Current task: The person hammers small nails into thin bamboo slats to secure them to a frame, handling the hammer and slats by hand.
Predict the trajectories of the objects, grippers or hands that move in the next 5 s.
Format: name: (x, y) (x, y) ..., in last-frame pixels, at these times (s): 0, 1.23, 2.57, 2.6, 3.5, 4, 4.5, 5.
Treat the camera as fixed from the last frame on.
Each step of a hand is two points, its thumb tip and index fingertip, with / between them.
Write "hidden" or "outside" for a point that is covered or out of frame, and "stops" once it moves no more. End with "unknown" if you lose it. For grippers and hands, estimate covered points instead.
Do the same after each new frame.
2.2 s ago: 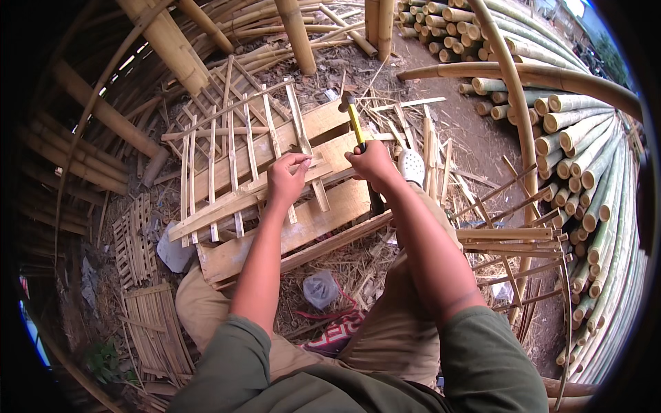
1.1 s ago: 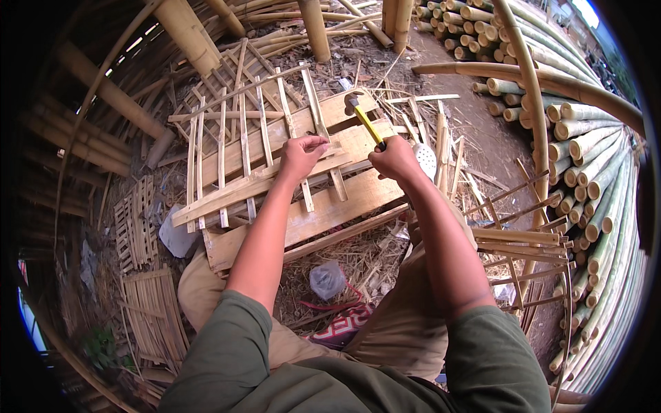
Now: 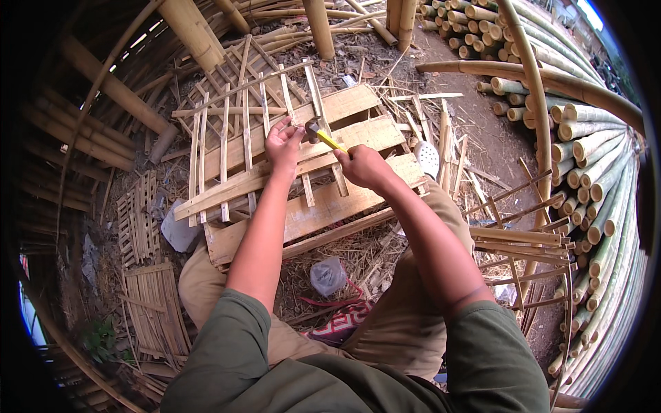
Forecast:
claw hammer with yellow handle: (330, 142) (318, 145) (323, 147) (320, 147) (341, 125) (334, 122) (341, 122) (352, 131)
left hand: (303, 128)/(290, 118) (303, 154)/(294, 137) (301, 156)/(290, 132) (302, 157)/(292, 133) (306, 167)/(293, 137) (296, 190)/(280, 153) (279, 175)/(261, 148) (203, 188)/(194, 193)
right hand: (335, 151)/(351, 167) (324, 156)/(343, 173) (328, 158)/(346, 170) (328, 158)/(347, 170) (346, 137)/(360, 153) (340, 132)/(354, 149) (343, 134)/(358, 150) (349, 157)/(365, 158)

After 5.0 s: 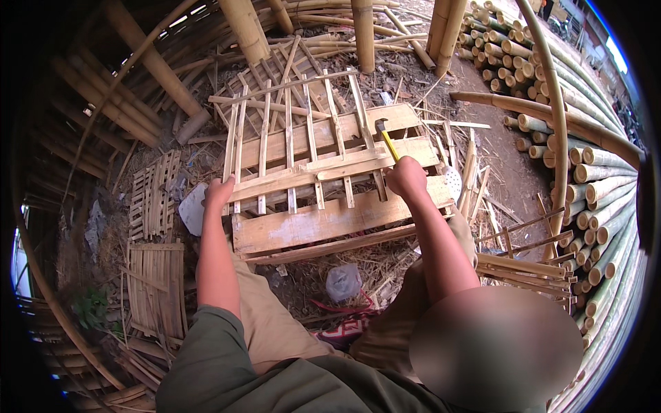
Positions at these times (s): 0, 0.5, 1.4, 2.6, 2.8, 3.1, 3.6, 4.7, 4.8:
claw hammer with yellow handle: (390, 147) (396, 138) (390, 132) (367, 129) (370, 127) (373, 125) (366, 135) (366, 134) (368, 124)
left hand: (232, 176)/(220, 180) (237, 175)/(229, 182) (311, 140)/(300, 127) (317, 141)/(305, 131) stops
right hand: (384, 170)/(398, 174) (382, 167)/(393, 164) (386, 147)/(398, 158) (373, 141)/(385, 153) (373, 139)/(386, 151) (380, 138)/(392, 152) (373, 145)/(386, 157) (372, 147)/(385, 158) (372, 141)/(384, 153)

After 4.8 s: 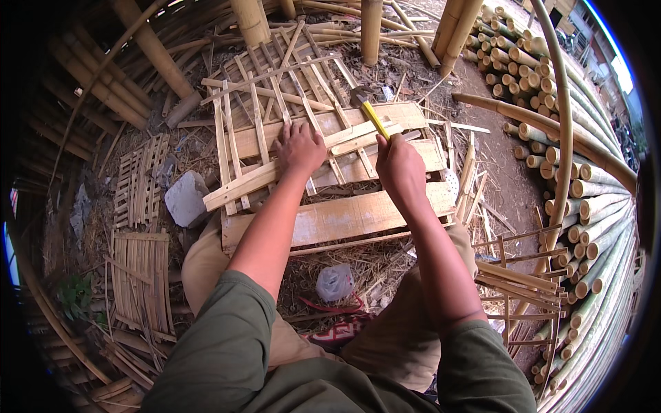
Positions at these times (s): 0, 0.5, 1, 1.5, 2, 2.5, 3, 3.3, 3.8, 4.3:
claw hammer with yellow handle: (376, 121) (376, 124) (373, 132) (376, 126) (374, 132) (376, 130) (410, 136) (419, 132) (455, 148) (480, 157)
bamboo slat frame: (291, 130) (292, 129) (293, 130) (292, 130) (294, 130) (293, 128) (301, 127) (309, 126) (341, 134) (375, 133)
left hand: (316, 134)/(304, 124) (317, 133)/(305, 125) (317, 135)/(305, 125) (318, 135)/(306, 125) (318, 135)/(306, 125) (321, 135)/(307, 127) (332, 149)/(314, 136) (338, 155)/(321, 136) (374, 168)/(357, 148) (413, 169)/(386, 148)
right hand: (379, 140)/(390, 153) (380, 140)/(391, 154) (377, 146)/(388, 158) (379, 144)/(390, 157) (379, 147)/(389, 160) (381, 146)/(390, 159) (389, 149)/(400, 161) (393, 144)/(405, 150) (431, 161)/(438, 167) (459, 156)/(463, 166)

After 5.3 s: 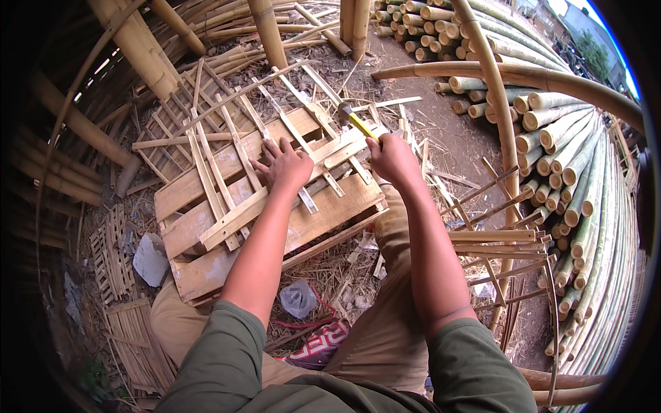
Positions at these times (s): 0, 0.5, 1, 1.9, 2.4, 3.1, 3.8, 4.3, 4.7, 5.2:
claw hammer with yellow handle: (362, 128) (362, 131) (366, 138) (358, 138) (381, 116) (405, 129) (398, 143) (366, 158) (364, 156) (383, 140)
left hand: (299, 154)/(278, 140) (318, 154)/(312, 164) (303, 149)/(280, 136) stops
right hand: (369, 141)/(380, 157) (370, 144)/(383, 159) (375, 151)/(388, 166) (367, 151)/(380, 166) (376, 134)/(384, 151) (390, 145)/(392, 154) (389, 157)/(390, 163) (370, 171)/(377, 184) (368, 167)/(375, 182) (379, 158)/(381, 170)

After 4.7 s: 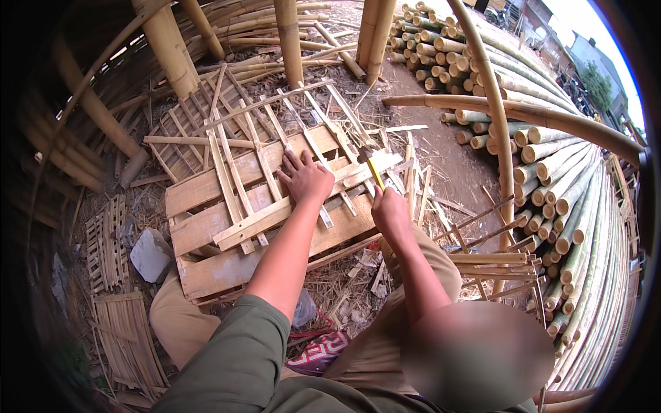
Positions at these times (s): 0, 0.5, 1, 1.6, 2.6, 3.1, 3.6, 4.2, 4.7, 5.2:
claw hammer with yellow handle: (376, 176) (396, 162) (387, 169) (407, 154) (392, 164) (404, 152) (388, 165) (393, 161) (391, 168) (398, 158)
left hand: (317, 165)/(300, 150) (315, 164)/(299, 148) (315, 163)/(299, 150) (331, 166)/(317, 171) (338, 167)/(324, 155) (338, 167)/(324, 156) stops
right hand: (379, 186)/(383, 200) (391, 179)/(392, 189) (389, 182)/(391, 195) (407, 166)/(406, 183) (393, 176)/(397, 191) (397, 169)/(396, 184) (387, 179)/(390, 192) (391, 175)/(393, 189) (391, 179)/(395, 193) (397, 171)/(398, 185)

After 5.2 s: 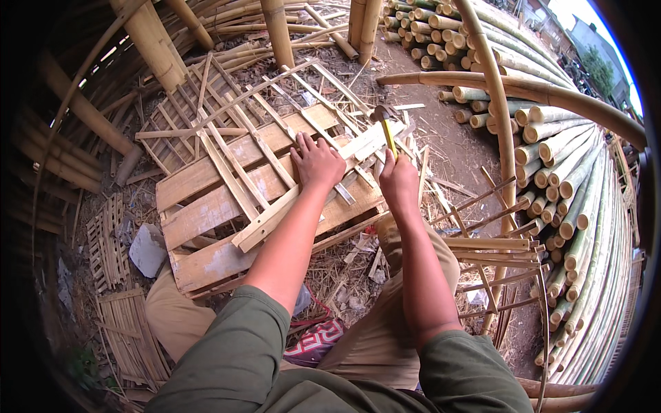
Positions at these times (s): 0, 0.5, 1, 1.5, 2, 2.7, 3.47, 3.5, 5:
claw hammer with yellow handle: (389, 138) (385, 139) (381, 149) (387, 138) (388, 138) (383, 147) (379, 147) (380, 147) (389, 118)
bamboo slat frame: (299, 144) (299, 145) (299, 142) (298, 144) (299, 143) (300, 145) (300, 144) (299, 144) (262, 157)
right hand: (389, 152)/(392, 167) (386, 155)/(390, 171) (381, 162)/(387, 177) (387, 155)/(390, 173) (387, 153)/(391, 172) (382, 160)/(387, 176) (380, 162)/(386, 179) (381, 161)/(386, 178) (387, 132)/(382, 149)

